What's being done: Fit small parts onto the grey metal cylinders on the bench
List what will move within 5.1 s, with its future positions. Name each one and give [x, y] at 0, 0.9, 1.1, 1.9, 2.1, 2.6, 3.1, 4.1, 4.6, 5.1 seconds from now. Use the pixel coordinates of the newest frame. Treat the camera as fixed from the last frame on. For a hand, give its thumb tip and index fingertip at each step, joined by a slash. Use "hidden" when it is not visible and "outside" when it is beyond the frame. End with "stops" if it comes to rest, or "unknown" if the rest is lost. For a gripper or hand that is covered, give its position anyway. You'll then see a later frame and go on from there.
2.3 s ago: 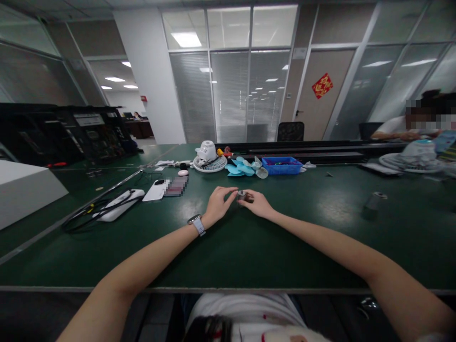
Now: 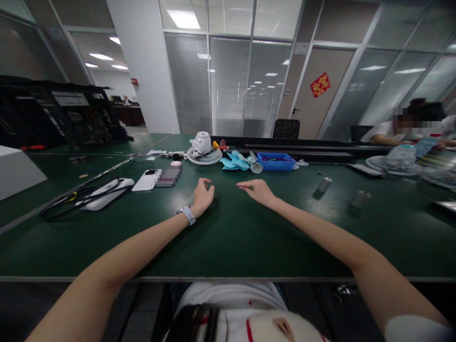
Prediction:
grey metal cylinder: [324, 185] [324, 185] [324, 185] [324, 185] [324, 185] [325, 183] [328, 183] [301, 178] [233, 195] [232, 195]
small dark metal part: [237, 185] [324, 176] [325, 177] [326, 177] [326, 177] [326, 178] [329, 179] [301, 174] [234, 190] [226, 196]
left hand: [211, 187]/[210, 183] [212, 188]/[211, 184] [212, 189]/[211, 184] [213, 190]/[212, 184] [213, 191]/[212, 185] [213, 191]/[212, 184] [213, 191]/[213, 184] [220, 188]/[218, 182] [234, 190]/[231, 180] [227, 196]/[225, 189]
right hand: [241, 188]/[235, 186] [326, 177]/[325, 176] [327, 176]/[326, 176] [323, 177]/[325, 178] [324, 177]/[325, 177] [320, 182]/[326, 174] [321, 183]/[329, 180] [290, 178]/[297, 174] [228, 202]/[230, 193] [227, 203]/[229, 193]

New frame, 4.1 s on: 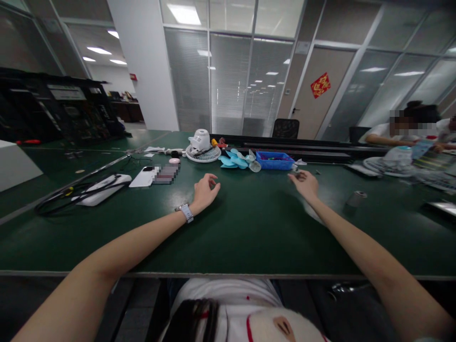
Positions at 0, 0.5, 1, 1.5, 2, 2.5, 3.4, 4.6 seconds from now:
grey metal cylinder: [299, 177] [232, 193] [230, 193] [315, 176] [316, 181] [316, 186] stops
small dark metal part: [299, 173] [232, 187] [224, 193] [225, 195] [226, 196] [224, 197] [319, 179] [318, 178]
left hand: [219, 185]/[217, 179] [232, 188]/[229, 178] [225, 194]/[223, 187] [228, 192]/[226, 184] [214, 177]/[215, 185] [215, 178]/[216, 186] [218, 180]/[218, 188] [218, 180]/[219, 188]
right hand: [289, 177]/[295, 173] [226, 199]/[228, 191] [225, 200]/[228, 191] [305, 175]/[314, 174] [290, 178]/[297, 169] [225, 199]/[220, 197] [323, 179]/[321, 175] [321, 178]/[320, 175]

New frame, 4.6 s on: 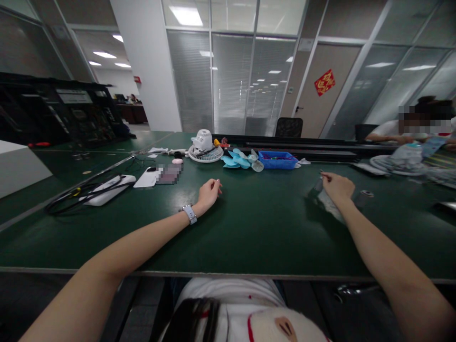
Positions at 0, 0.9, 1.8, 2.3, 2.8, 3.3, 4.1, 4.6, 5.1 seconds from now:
grey metal cylinder: [318, 185] [323, 182] [280, 176] [238, 190] [237, 190] [279, 173] [315, 182] stops
small dark metal part: [322, 177] [323, 179] [280, 172] [239, 185] [237, 182] [230, 195] [228, 194] [251, 179] [317, 173]
left hand: [220, 180]/[221, 187] [220, 180]/[221, 188] [222, 181]/[222, 186] [237, 184]/[232, 176] [236, 181]/[228, 177] [231, 194]/[225, 189] [215, 178]/[213, 180] stops
right hand: [325, 177]/[324, 174] [315, 183]/[325, 181] [275, 179]/[279, 175] [234, 197]/[235, 188] [234, 198]/[234, 188] [274, 177]/[278, 172] [249, 186]/[245, 181] [259, 183]/[252, 181] [320, 175]/[317, 172]

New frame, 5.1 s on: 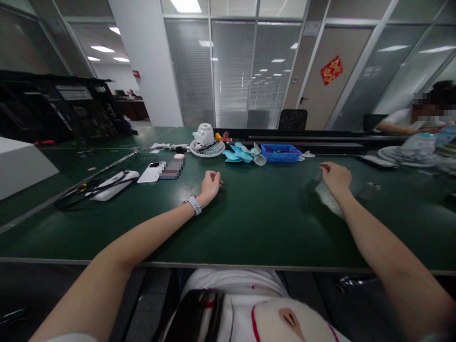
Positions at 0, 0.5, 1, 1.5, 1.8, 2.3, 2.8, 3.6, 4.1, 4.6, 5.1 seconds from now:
grey metal cylinder: [318, 175] [318, 175] [318, 175] [318, 175] [323, 171] [323, 173] [248, 181] [240, 189] [307, 168] [312, 172] [317, 176]
small dark metal part: [321, 166] [321, 167] [322, 166] [321, 167] [324, 167] [324, 169] [248, 177] [238, 180] [236, 187] [235, 193] [271, 180]
left hand: [218, 173]/[216, 175] [219, 173]/[217, 176] [219, 173]/[217, 176] [220, 173]/[217, 176] [220, 173]/[218, 176] [220, 174]/[218, 176] [233, 179]/[232, 173] [235, 181]/[237, 181] [235, 189]/[236, 190] [207, 175]/[206, 178] [209, 176]/[206, 179]
right hand: [323, 168]/[321, 165] [326, 166]/[322, 164] [324, 166]/[322, 164] [322, 168]/[323, 166] [317, 172]/[326, 166] [315, 174]/[324, 172] [244, 185]/[248, 178] [235, 197]/[238, 187] [298, 170]/[305, 167] [295, 170]/[307, 161] [234, 195]/[223, 196]

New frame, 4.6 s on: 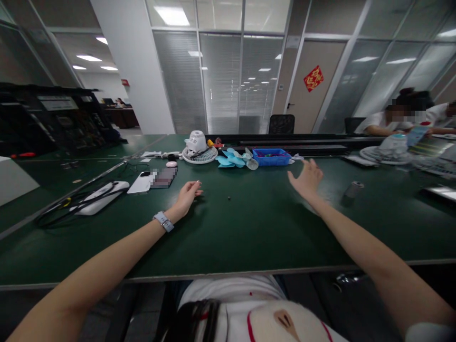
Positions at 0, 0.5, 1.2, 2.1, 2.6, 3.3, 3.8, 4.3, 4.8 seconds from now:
grey metal cylinder: [302, 174] [307, 178] [307, 178] [307, 178] [310, 175] [311, 175] [252, 184] [243, 187] [243, 189]
small dark metal part: [229, 199] [264, 184] [305, 168] [308, 167] [310, 172] [311, 171] [252, 179] [245, 183] [246, 185]
left hand: [201, 182]/[200, 185] [203, 183]/[200, 187] [205, 184]/[201, 188] [205, 184]/[202, 188] [206, 185]/[203, 189] [206, 185]/[203, 189] [206, 185]/[203, 188] [241, 183]/[240, 178] [247, 183]/[244, 174]
right hand: [286, 173]/[297, 164] [229, 201]/[218, 203] [309, 168]/[303, 168] [307, 169]/[308, 167] [301, 175]/[310, 174] [301, 177]/[311, 174] [248, 187]/[253, 179] [238, 196]/[241, 185] [238, 196]/[242, 186]

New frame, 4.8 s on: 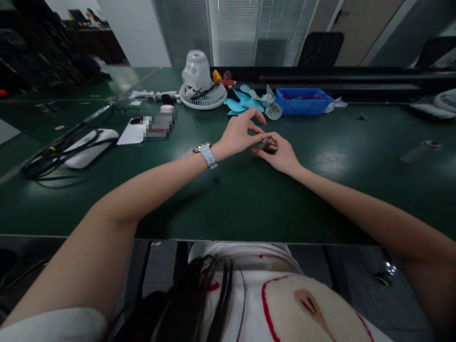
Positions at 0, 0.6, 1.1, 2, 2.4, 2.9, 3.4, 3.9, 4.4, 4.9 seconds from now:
grey metal cylinder: [262, 143] [337, 115] [342, 121] [350, 132] [350, 132] [350, 132] [356, 131] [247, 147] stops
small dark metal part: [265, 138] [249, 145] [238, 150] [239, 151] [350, 109] [355, 122] [354, 126] [246, 142] [251, 139] [233, 152]
left hand: [268, 135]/[265, 121] [238, 147]/[229, 131] [210, 135]/[195, 129] [212, 137]/[199, 131] [212, 137]/[199, 131] [213, 139]/[201, 132] [213, 139]/[201, 132] [243, 146]/[234, 130] [251, 138]/[241, 124] [234, 152]/[228, 136]
right hand: [253, 152]/[258, 139] [319, 123]/[332, 115] [313, 125]/[329, 110] [239, 154]/[236, 152] [345, 114]/[344, 113] [358, 120]/[358, 121] [339, 130]/[350, 129] [241, 155]/[240, 148] [239, 157]/[241, 153] [240, 158]/[240, 146]

